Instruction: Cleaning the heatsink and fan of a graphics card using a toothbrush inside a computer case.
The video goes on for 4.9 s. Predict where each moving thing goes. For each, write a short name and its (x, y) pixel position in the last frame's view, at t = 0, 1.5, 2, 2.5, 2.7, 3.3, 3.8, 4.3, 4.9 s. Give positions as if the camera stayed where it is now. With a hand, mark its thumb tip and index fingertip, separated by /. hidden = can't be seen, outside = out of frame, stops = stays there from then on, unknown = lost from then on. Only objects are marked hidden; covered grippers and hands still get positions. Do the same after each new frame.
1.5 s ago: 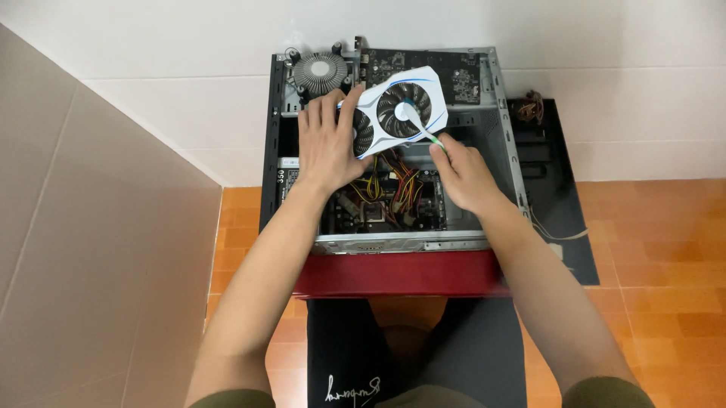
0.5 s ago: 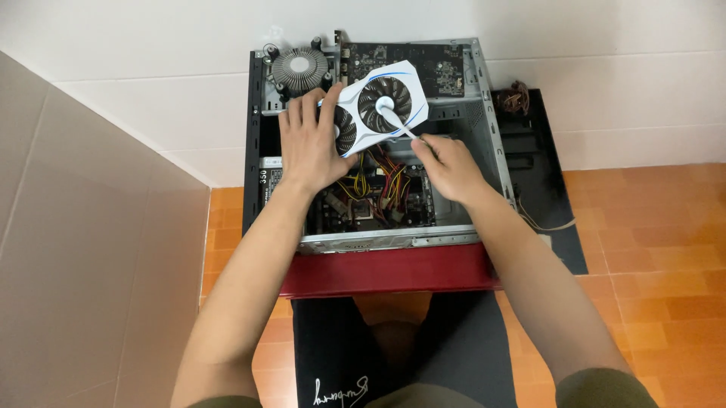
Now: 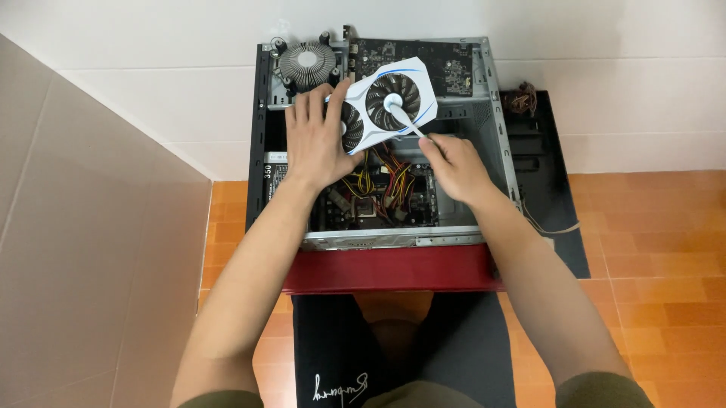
right hand: (424, 134)/(435, 171) (427, 136)/(437, 161) (427, 137)/(434, 161) (427, 137)/(435, 162) (426, 139)/(434, 162) (424, 140)/(433, 162) (422, 144)/(429, 166) (421, 144)/(423, 159) (423, 143)/(432, 164)

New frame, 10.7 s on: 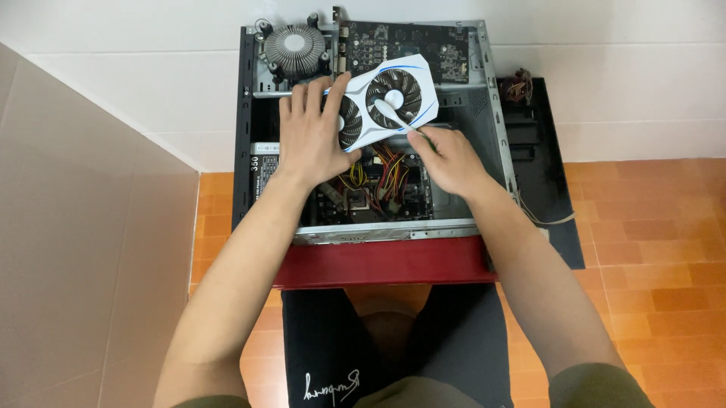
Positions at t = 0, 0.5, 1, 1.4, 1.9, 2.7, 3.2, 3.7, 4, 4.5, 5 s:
right hand: (414, 136)/(417, 153) (413, 138)/(421, 159) (415, 136)/(425, 158) (415, 136)/(428, 160) (417, 138)/(428, 159) (417, 139)/(428, 161) (417, 139)/(429, 161) (416, 139)/(430, 163) (418, 139)/(429, 162) (417, 137)/(429, 160) (415, 132)/(437, 166)

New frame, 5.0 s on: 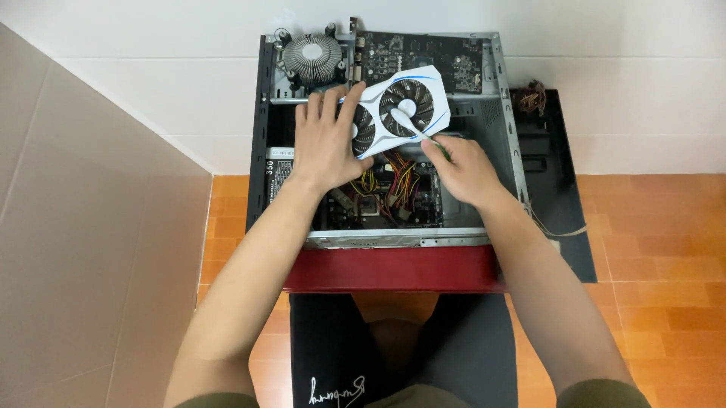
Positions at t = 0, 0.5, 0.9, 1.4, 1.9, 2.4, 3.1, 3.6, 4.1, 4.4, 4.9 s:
white dual-fan graphics card cooler: (381, 118) (380, 120) (380, 119) (400, 167) (407, 162) (419, 141) (391, 147) stops
white and green toothbrush: (425, 137) (423, 139) (427, 136) (434, 125) (440, 122) (473, 109) (437, 133) (426, 134) stops
left hand: (367, 159)/(361, 84) (367, 162)/(361, 87) (364, 159)/(362, 85) (367, 182)/(410, 128) (377, 170)/(413, 115) (385, 138)/(385, 139) (363, 114)/(374, 118) (358, 114)/(361, 106) stops
right hand: (425, 138)/(446, 172) (422, 140)/(444, 174) (428, 138)/(443, 170) (411, 149)/(439, 152) (416, 157)/(447, 155) (427, 133)/(461, 147) (420, 149)/(445, 165) (429, 140)/(434, 163) (426, 144)/(434, 167) (428, 141)/(432, 161) (429, 140)/(431, 160)

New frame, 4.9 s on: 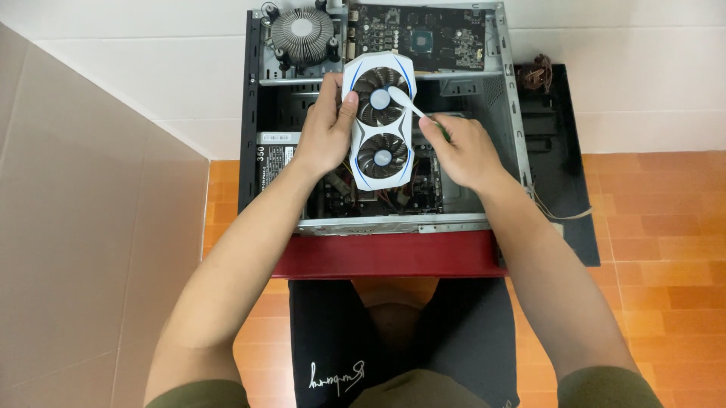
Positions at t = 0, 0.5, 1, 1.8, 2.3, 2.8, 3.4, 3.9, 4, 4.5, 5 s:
left hand: (351, 95)/(354, 86) (350, 96)/(353, 86) (352, 96)/(355, 85) (353, 97)/(356, 87) (354, 98)/(358, 89) stops

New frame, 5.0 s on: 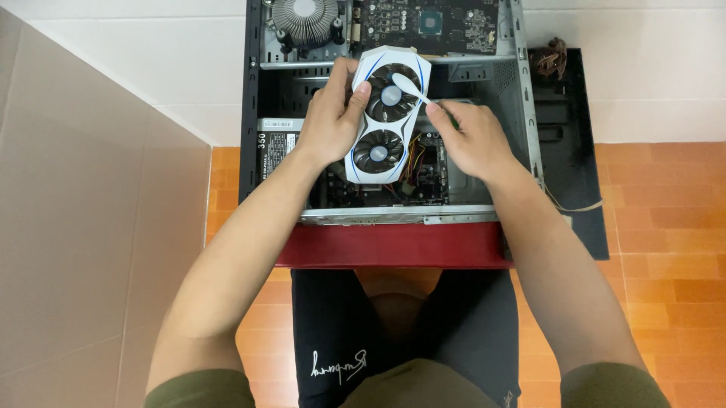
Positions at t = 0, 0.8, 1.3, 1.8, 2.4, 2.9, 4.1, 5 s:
white dual-fan graphics card cooler: (385, 122) (384, 124) (384, 131) (383, 135) (391, 138) (394, 142) (387, 98) (374, 76)
white and green toothbrush: (430, 103) (429, 103) (428, 106) (460, 78) (469, 76) (486, 68) (481, 64) (438, 89)
left hand: (365, 85)/(365, 76) (371, 91)/(366, 76) (374, 95)/(370, 80) (380, 107)/(375, 86) (398, 134)/(403, 114) (409, 161)/(400, 102) (378, 126)/(380, 56) (368, 113)/(356, 41)
right hand: (433, 109)/(441, 134) (433, 109)/(436, 132) (433, 108)/(434, 129) (433, 106)/(450, 113) (413, 116)/(451, 99) (417, 131)/(464, 95) (461, 86)/(463, 90) (442, 96)/(449, 124)

